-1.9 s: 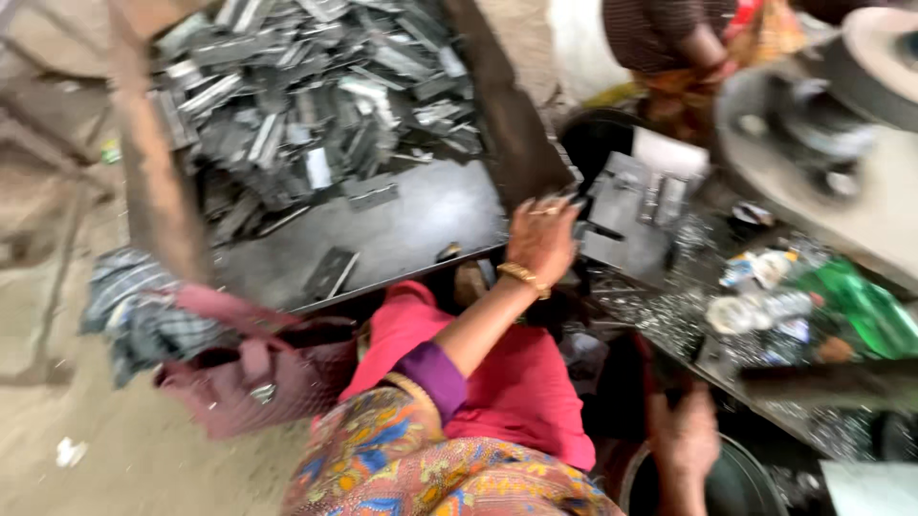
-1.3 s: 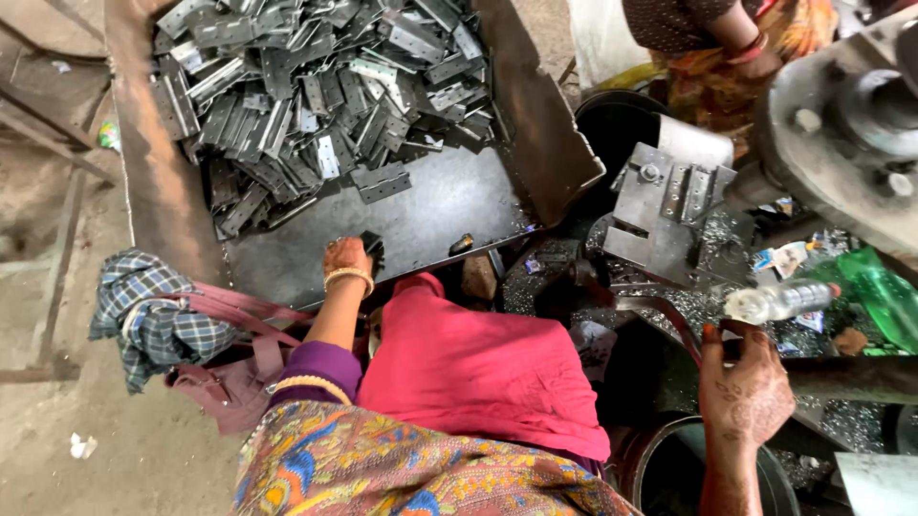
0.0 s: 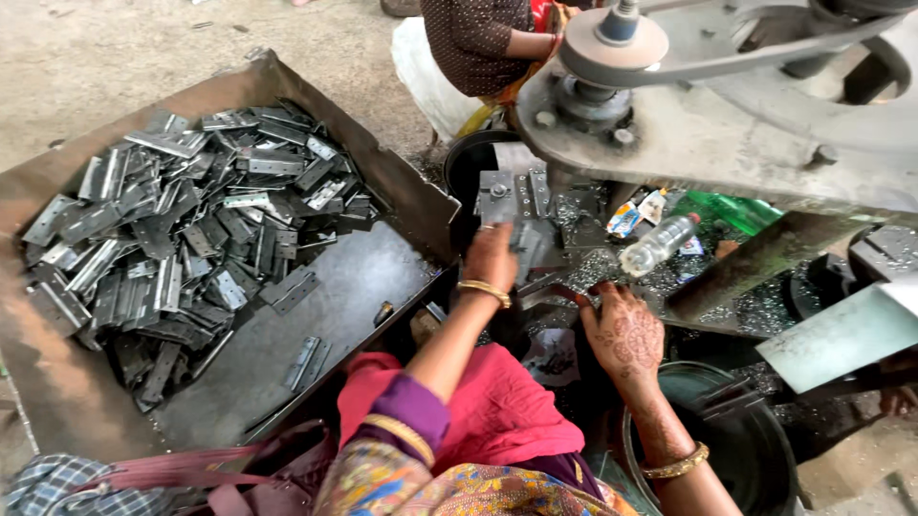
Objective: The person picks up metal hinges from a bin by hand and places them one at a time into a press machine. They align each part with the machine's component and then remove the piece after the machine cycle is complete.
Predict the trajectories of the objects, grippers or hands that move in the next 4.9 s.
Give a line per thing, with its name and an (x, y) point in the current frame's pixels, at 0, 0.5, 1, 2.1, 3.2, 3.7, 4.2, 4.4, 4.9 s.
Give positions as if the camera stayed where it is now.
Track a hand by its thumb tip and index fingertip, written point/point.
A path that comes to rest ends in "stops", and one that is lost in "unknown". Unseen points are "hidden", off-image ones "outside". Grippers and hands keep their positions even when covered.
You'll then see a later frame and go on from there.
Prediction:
curved metal press lever: (565, 292) (571, 301) (569, 311) (573, 330) (572, 335) (576, 302) (573, 299) (573, 299) (573, 311)
steel hinge: (531, 192) (531, 192) (521, 184) (497, 160) hidden hidden hidden hidden hidden
steel hinge: (526, 242) (535, 233) (525, 222) (519, 200) (519, 197) (541, 243) (540, 252) (536, 230) (532, 233)
left hand: (503, 250)/(505, 227) (535, 255)/(526, 240) (528, 248)/(521, 236) (521, 234)/(515, 219) (524, 228)/(518, 215) (546, 263)/(550, 255) (535, 268)/(528, 261) (539, 252)/(530, 247) (533, 260)/(527, 243)
right hand: (579, 298)/(598, 291) (579, 318)/(600, 304) (576, 339)/(601, 337) (576, 365)/(596, 364) (577, 365)/(595, 358) (583, 307)/(601, 293) (579, 313)/(600, 293) (576, 320)/(596, 300) (579, 336)/(600, 328)

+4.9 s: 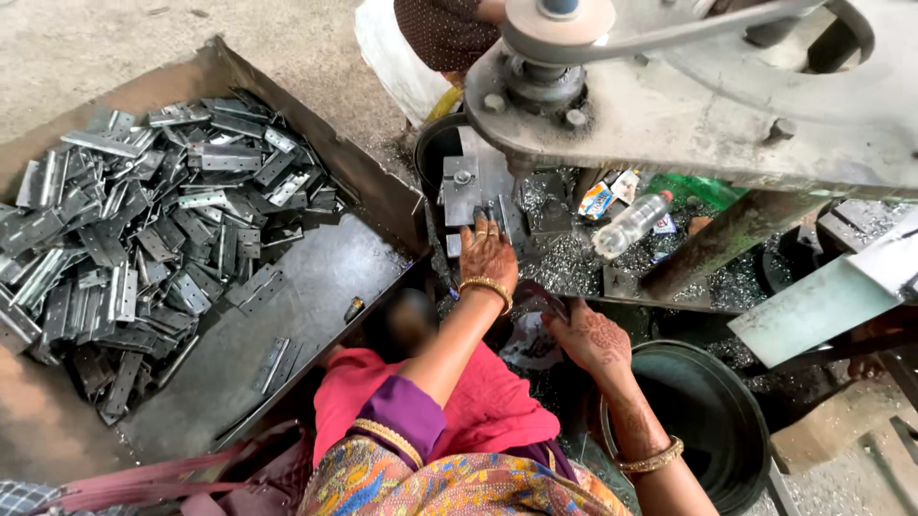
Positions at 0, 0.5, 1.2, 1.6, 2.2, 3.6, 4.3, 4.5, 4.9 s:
curved metal press lever: (545, 297) (551, 297) (555, 315) (555, 319) (550, 298) (541, 271) (536, 277) (546, 289) (546, 296)
steel hinge: (501, 219) (502, 215) (492, 197) (492, 186) (494, 179) (502, 184) (502, 184) (502, 184) (492, 170)
steel hinge: (277, 365) (277, 365) (277, 365) (277, 365) (277, 365) (279, 336) (458, 228) (503, 229) (498, 210)
left hand: (504, 247)/(498, 229) (508, 248)/(501, 236) (503, 238)/(498, 232) (502, 223)/(494, 205) (504, 215)/(496, 200) (298, 344)/(287, 338) (469, 238)/(468, 225) (508, 248)/(499, 232) (505, 234)/(497, 225)
right hand: (550, 322)/(572, 313) (559, 328)/(579, 321) (556, 350)/(576, 348) (555, 349)/(576, 344) (553, 323)/(581, 315) (561, 256)/(580, 251) (555, 274)/(576, 270) (554, 292)/(575, 282) (554, 324)/(575, 309)

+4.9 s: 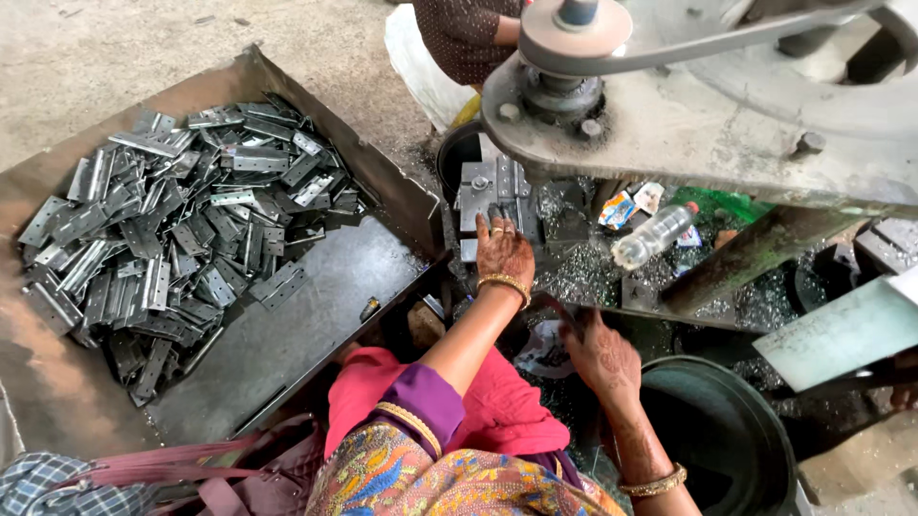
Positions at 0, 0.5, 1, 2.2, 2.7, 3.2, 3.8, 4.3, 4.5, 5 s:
curved metal press lever: (558, 307) (563, 318) (564, 319) (561, 322) (561, 284) (560, 296) (562, 303) (563, 305) (564, 319) (562, 328)
steel hinge: (509, 179) (509, 175) (501, 156) hidden hidden hidden hidden hidden hidden hidden
steel hinge: (512, 218) (511, 213) (505, 195) (506, 183) (549, 221) (521, 240) (516, 218) (508, 207) (510, 191) (510, 192)
left hand: (520, 243)/(513, 234) (518, 248)/(510, 234) (516, 230)/(510, 218) (512, 221)/(508, 205) (540, 242)/(547, 231) (523, 262)/(520, 244) (521, 248)/(514, 236) (518, 236)/(512, 231) (516, 226)/(510, 219) (514, 227)/(511, 214)
right hand: (565, 335)/(587, 321) (566, 345)/(584, 339) (566, 345)/(584, 341) (563, 353)/(584, 345) (569, 288)/(587, 279) (566, 296)/(586, 286) (562, 326)/(589, 325) (570, 333)/(594, 330) (569, 350)/(590, 342) (565, 366)/(587, 366)

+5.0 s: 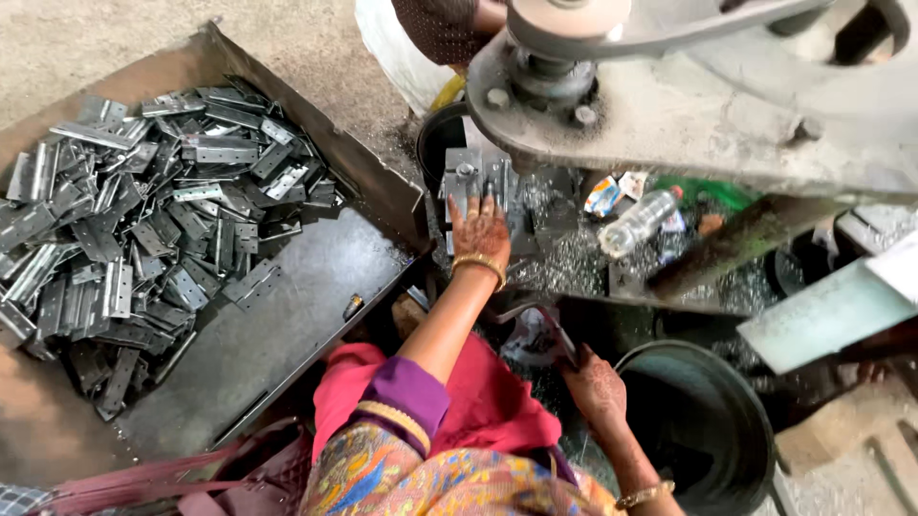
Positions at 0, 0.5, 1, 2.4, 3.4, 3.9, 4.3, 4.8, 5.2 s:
curved metal press lever: (554, 321) (554, 318) (558, 323) (542, 278) (549, 276) (549, 286) (561, 322) (558, 308) (553, 324)
steel hinge: (498, 183) (496, 178) (501, 173) (510, 178) (510, 178) (510, 178) (510, 168) (497, 150) (491, 153)
steel hinge: (254, 285) (254, 285) (254, 285) (294, 318) (436, 224) (508, 222) (510, 214) (503, 199) (495, 207)
left hand: (502, 219)/(498, 206) (505, 211)/(496, 195) (515, 212)/(508, 197) (326, 321)/(307, 304) (449, 256)/(453, 240) (517, 246)/(509, 239) (513, 235)/(505, 227) (509, 231)/(503, 217) (508, 257)/(499, 228)
right hand: (557, 360)/(579, 359) (559, 348)/(580, 339) (563, 354)/(585, 357) (562, 272)/(589, 260) (559, 285)/(582, 278) (556, 304)/(581, 285) (567, 364)/(586, 357) (570, 349)/(588, 341) (563, 362)/(582, 348)

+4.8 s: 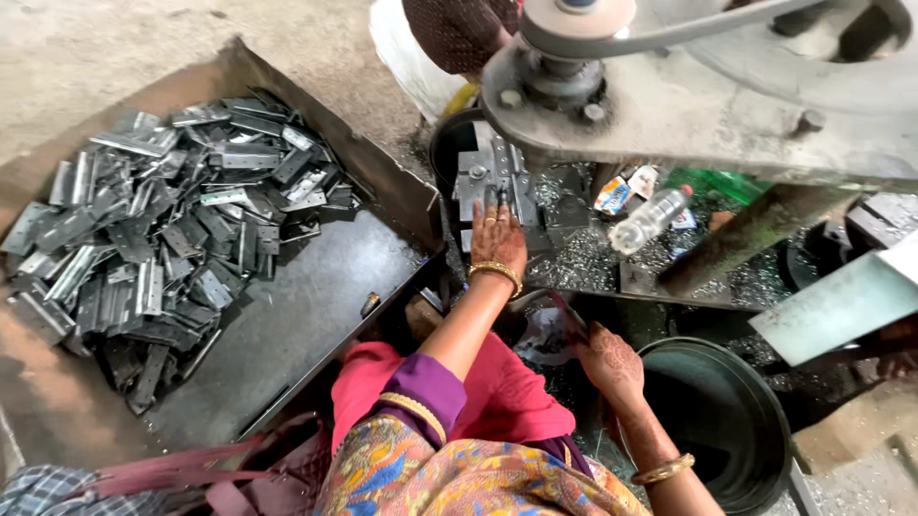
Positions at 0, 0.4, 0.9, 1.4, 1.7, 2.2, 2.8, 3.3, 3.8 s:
steel hinge: (511, 201) (504, 208) (504, 188) (516, 178) (520, 191) (534, 220) (505, 221) stops
left hand: (517, 235)/(510, 222) (516, 260)/(507, 232) (513, 227)/(508, 212) (520, 209)/(513, 193) (522, 229)/(517, 213) (547, 238)/(541, 231) (521, 243)/(511, 229) (515, 246)/(511, 239) (519, 243)/(516, 233)
right hand: (577, 349)/(594, 342) (570, 363)/(589, 349) (571, 360)/(588, 358) (576, 356)/(592, 354) (581, 310)/(599, 296) (569, 298)/(585, 290) (567, 319)/(583, 300) (572, 340)/(594, 339) (571, 333)/(593, 327)

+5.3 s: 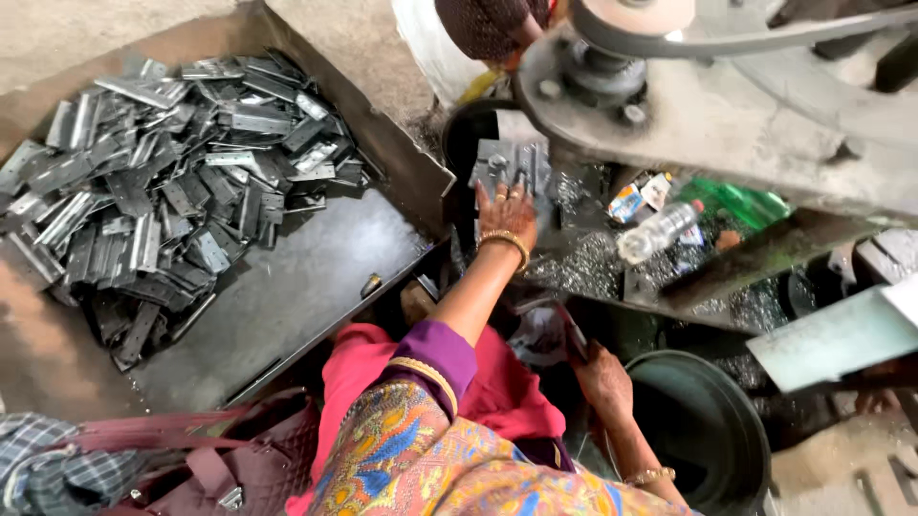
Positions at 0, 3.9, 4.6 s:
curved metal press lever: (565, 318) (598, 263) hidden
bunch of steel hinges: (141, 301) (248, 341) (247, 331)
left hand: (527, 209)/(527, 195) (328, 308)/(320, 308) (240, 330)/(199, 315)
right hand: (570, 351)/(588, 357) (627, 236)/(630, 234) unknown

